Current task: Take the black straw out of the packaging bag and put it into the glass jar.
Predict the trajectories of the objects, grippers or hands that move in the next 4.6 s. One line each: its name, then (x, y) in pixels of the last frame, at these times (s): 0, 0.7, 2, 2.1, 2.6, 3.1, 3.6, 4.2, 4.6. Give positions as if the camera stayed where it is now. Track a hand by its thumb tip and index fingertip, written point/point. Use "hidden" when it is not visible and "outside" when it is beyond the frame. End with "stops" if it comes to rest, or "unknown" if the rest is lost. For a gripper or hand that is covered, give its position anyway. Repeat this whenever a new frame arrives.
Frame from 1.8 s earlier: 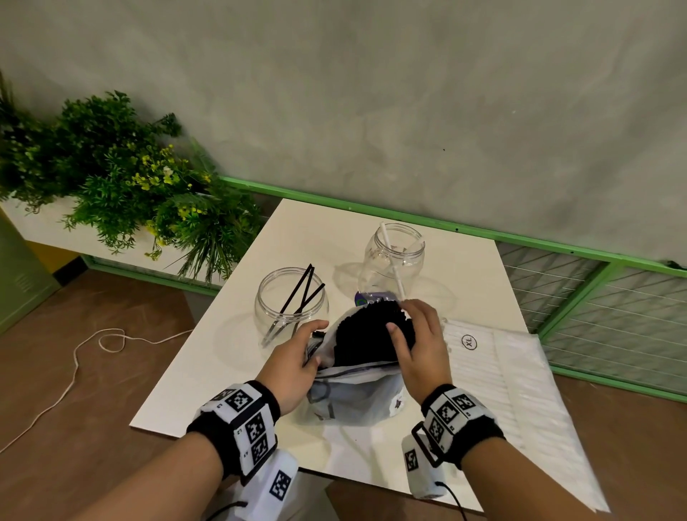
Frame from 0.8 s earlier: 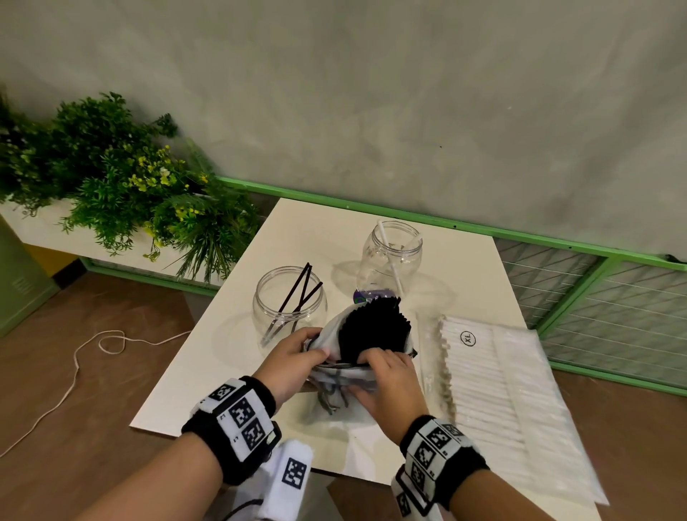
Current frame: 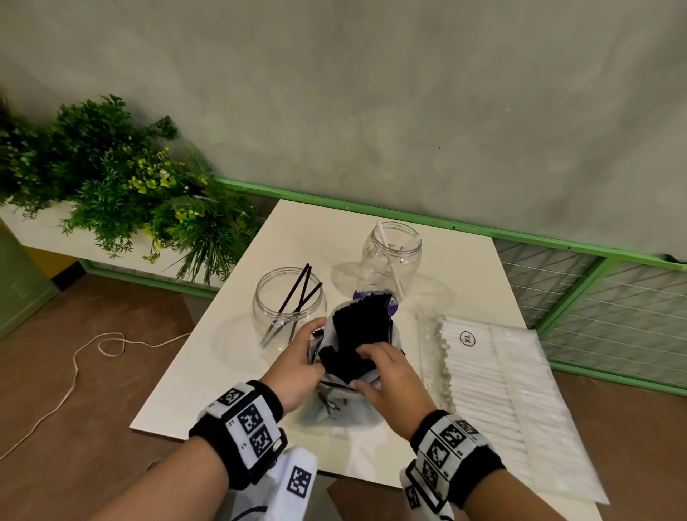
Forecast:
plastic bag of black straws: (354, 357) (353, 360) (354, 356) (353, 357) (352, 360) (354, 363) (356, 373) (366, 378) (372, 363)
left hand: (318, 370)/(330, 320) (319, 366)/(331, 316) (332, 375)/(325, 330) (333, 376)/(325, 328) (322, 376)/(333, 348) (313, 376)/(327, 367) (348, 374)/(342, 358) (345, 370)/(353, 365) (334, 354)/(338, 354)
right hand: (353, 384)/(356, 353) (346, 372)/(355, 359) (355, 398)/(357, 383) (348, 400)/(349, 391) (346, 377)/(372, 345) (349, 370)/(377, 341) (374, 369)/(385, 343) (348, 390)/(417, 331) (385, 366)/(443, 313)

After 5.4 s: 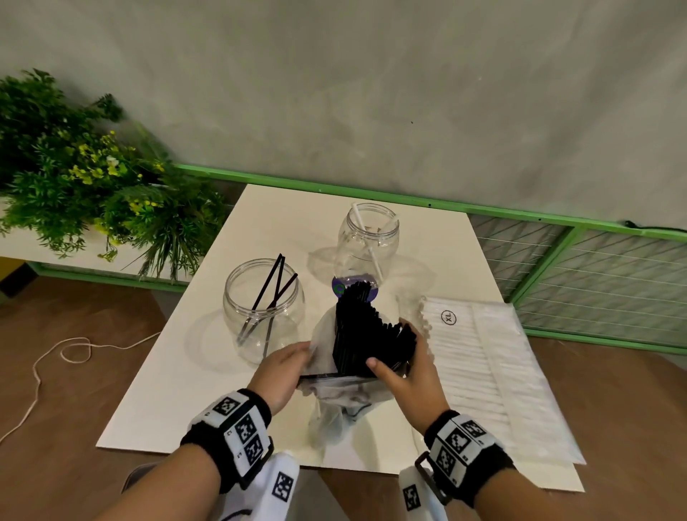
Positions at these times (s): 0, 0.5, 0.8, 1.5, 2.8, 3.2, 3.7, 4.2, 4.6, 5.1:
plastic bag of black straws: (354, 360) (363, 361) (354, 363) (172, 371) (178, 350) (178, 354) (167, 349) (158, 358) stops
left hand: (314, 347)/(326, 353) (324, 384)/(330, 377) (308, 392)/(332, 379) (136, 419)/(154, 371) (148, 356)/(155, 346) (143, 387)/(167, 349) (160, 402)/(166, 351) (154, 399)/(160, 354) (161, 398)/(164, 355) (163, 391)/(162, 352)
right hand: (369, 361)/(397, 320) (362, 404)/(383, 331) (357, 395)/(359, 358) (170, 408)/(191, 365) (167, 368)/(206, 304) (168, 384)/(206, 323) (153, 393)/(185, 296) (154, 383)/(184, 327) (161, 383)/(188, 354) (164, 353)/(196, 341)

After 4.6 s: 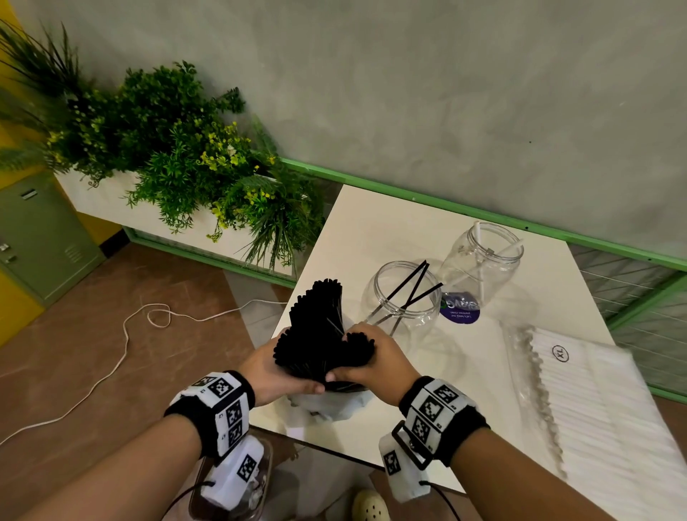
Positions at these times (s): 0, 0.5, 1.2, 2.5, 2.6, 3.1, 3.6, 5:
bunch of black straws: hidden (370, 339) (374, 326) (376, 312) (378, 310) (407, 290) (453, 253) (413, 299)
left hand: (328, 394)/(316, 349) (328, 386)/(315, 347) (329, 385)/(316, 344) (324, 379)/(313, 343) (325, 379)/(313, 343) (327, 379)/(313, 342) stops
right hand: (327, 378)/(348, 354) (337, 351)/(362, 345) (356, 307)/(360, 319) (356, 289)/(372, 286) (357, 286)/(375, 283) (397, 242)/(416, 235) (470, 195)/(499, 190) (437, 255)/(456, 240)

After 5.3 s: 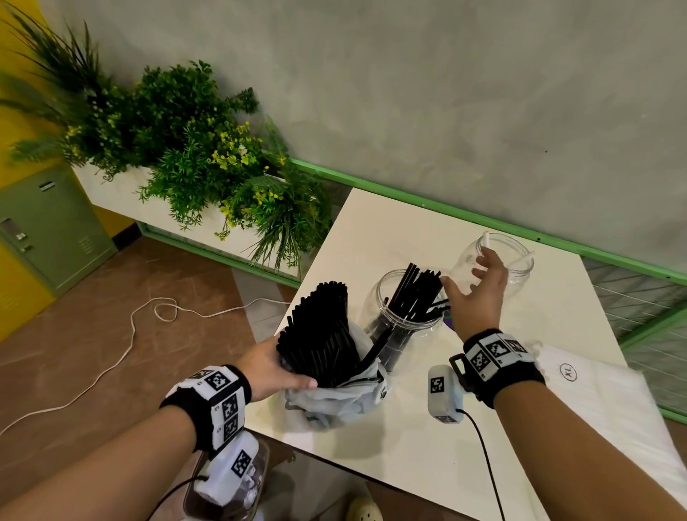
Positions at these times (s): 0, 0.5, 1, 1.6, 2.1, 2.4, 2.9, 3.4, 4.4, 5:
right hand: (446, 276)/(480, 251) (425, 309)/(427, 298) (448, 270)/(459, 259) (397, 296)/(390, 288) (411, 252)/(406, 249) (419, 259)/(420, 239) (396, 274)/(401, 253) (423, 268)/(414, 256) (338, 330)/(343, 328) (316, 370)/(338, 334)

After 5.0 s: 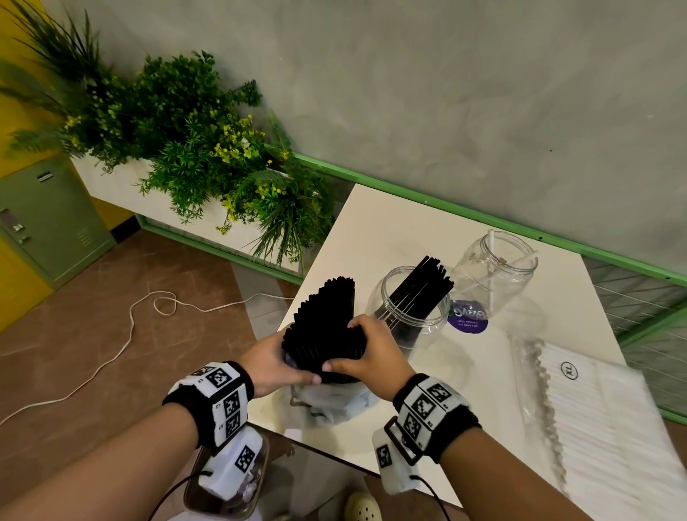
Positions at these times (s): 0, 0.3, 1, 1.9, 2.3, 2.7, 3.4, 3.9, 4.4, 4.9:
plastic bag of black straws: (326, 353) (329, 353) (335, 355) (335, 357) (338, 352) stops
bunch of black straws: hidden (361, 343) (392, 312) (428, 285) (458, 251) (430, 284) (416, 299) stops
left hand: (318, 382)/(313, 343) (319, 379)/(313, 338) (323, 376)/(316, 335) (331, 377)/(317, 333) (334, 376)/(318, 334) (334, 380)/(318, 338) (322, 376)/(318, 337) (322, 376)/(320, 335) (331, 379)/(324, 332) (332, 381)/(322, 331)
right hand: (323, 366)/(344, 330) (329, 362)/(350, 342) (386, 290)/(401, 258) (455, 227)/(482, 188) (499, 209)/(533, 181) (453, 251)/(472, 233) (431, 263)/(440, 254) (457, 258)/(466, 245) (421, 282)/(437, 257) (443, 288)/(442, 272)

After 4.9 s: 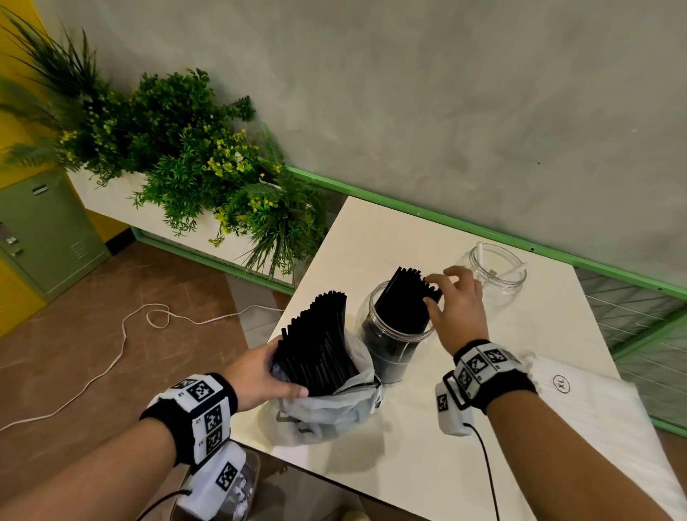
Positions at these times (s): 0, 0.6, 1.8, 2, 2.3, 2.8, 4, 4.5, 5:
left hand: (314, 399)/(307, 346) (314, 399)/(308, 349) (313, 397)/(305, 350) (313, 400)/(305, 351) (313, 399)/(305, 350) (318, 400)/(309, 351) (297, 369)/(286, 363) (289, 356)/(306, 341) (314, 377)/(303, 369)
right hand: (430, 301)/(429, 286) (418, 304)/(431, 278) (405, 274)/(411, 269) (404, 278)/(408, 271) (402, 280)/(407, 264) (402, 277)/(402, 261) (338, 381)/(351, 355) (340, 380)/(367, 327) (322, 387)/(351, 332)

